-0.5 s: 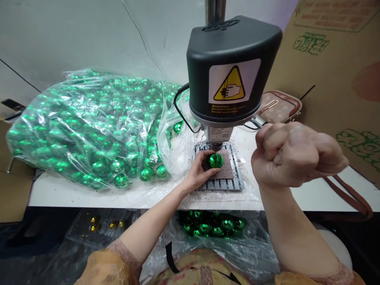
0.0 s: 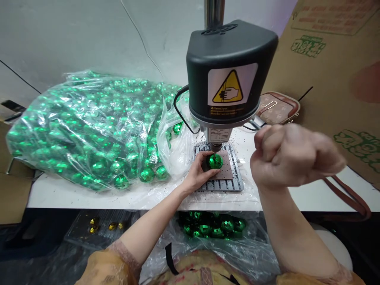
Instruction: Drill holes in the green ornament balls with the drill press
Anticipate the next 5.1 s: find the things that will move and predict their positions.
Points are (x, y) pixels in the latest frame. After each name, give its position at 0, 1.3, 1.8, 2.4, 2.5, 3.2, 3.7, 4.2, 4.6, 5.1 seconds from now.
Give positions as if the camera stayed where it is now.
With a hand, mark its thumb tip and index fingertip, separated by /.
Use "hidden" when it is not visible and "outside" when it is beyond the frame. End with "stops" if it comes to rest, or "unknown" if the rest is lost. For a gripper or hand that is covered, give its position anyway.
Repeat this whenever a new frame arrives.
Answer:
green faceted ornament ball: (178, 128) (177, 130) (202, 156) (215, 159) (215, 160) (216, 161) (216, 162) (216, 162) (216, 164) (207, 168)
drill press lever with red knob: (278, 144) (285, 114) (287, 115) (290, 116) (289, 117) (280, 133) (277, 142) (275, 147) (293, 111) (292, 92)
left hand: (221, 169)/(212, 154) (181, 136)/(180, 128) (202, 153)/(197, 148) (217, 166)/(210, 152) (219, 166)/(211, 153) (220, 169)/(212, 155) (220, 169)/(212, 155) (220, 168)/(212, 155) (220, 168)/(212, 154) (213, 170)/(202, 161)
right hand: (290, 124)/(279, 153) (315, 68)/(287, 125) (318, 68)/(287, 125) (317, 72)/(286, 125) (317, 71)/(287, 124) (297, 108)/(286, 150) (283, 133)/(289, 161) (274, 141)/(280, 166) (296, 81)/(293, 131) (296, 42)/(301, 95)

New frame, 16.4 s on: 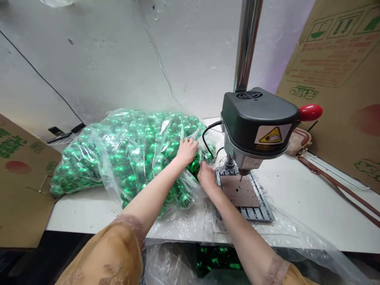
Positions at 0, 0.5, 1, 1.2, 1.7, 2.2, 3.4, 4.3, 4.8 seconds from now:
green faceted ornament ball: hidden hidden hidden hidden hidden hidden hidden (198, 168) (226, 184)
left hand: (195, 148)/(196, 145) (198, 154)/(201, 143) (196, 155)/(199, 148) (185, 176)/(192, 168) (202, 187)/(206, 177) (199, 200)/(194, 180) (185, 191)/(177, 180) (202, 168)/(201, 160) (222, 176)/(221, 171)

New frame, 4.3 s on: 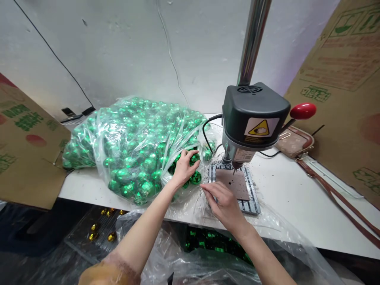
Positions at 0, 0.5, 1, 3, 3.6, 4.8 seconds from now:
green faceted ornament ball: (194, 159) (218, 176) (217, 173) (231, 178) stops
drill press lever with red knob: (303, 112) (303, 112) (303, 112) hidden (303, 157) (302, 148)
left hand: (199, 159)/(198, 152) (216, 168)/(216, 163) (216, 168)/(213, 163) (237, 186)/(231, 172) (237, 187)/(231, 172) (236, 185)/(227, 172)

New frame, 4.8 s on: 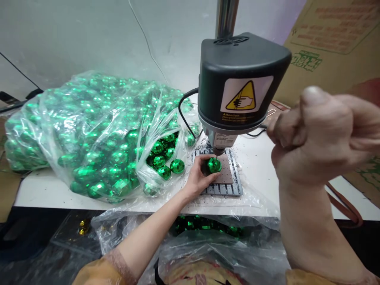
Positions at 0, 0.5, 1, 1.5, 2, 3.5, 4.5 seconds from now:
green faceted ornament ball: (177, 166) (177, 166) (177, 166) (180, 165) (203, 161) (215, 165) (215, 165)
drill press lever with red knob: (292, 128) (297, 125) (293, 121) (298, 119) (302, 118) (286, 145) (280, 154)
left hand: (220, 171)/(210, 158) (204, 244)/(204, 228) (192, 196)/(197, 193) (187, 170)/(187, 160) (206, 163)/(201, 153) (221, 172)/(214, 158) (222, 171)/(214, 157)
right hand: (303, 96)/(304, 145) (312, 76)/(307, 132) (311, 79)/(296, 128) (312, 80)/(294, 132) (312, 78)/(298, 132) (292, 129)/(293, 168) (277, 145)/(290, 173)

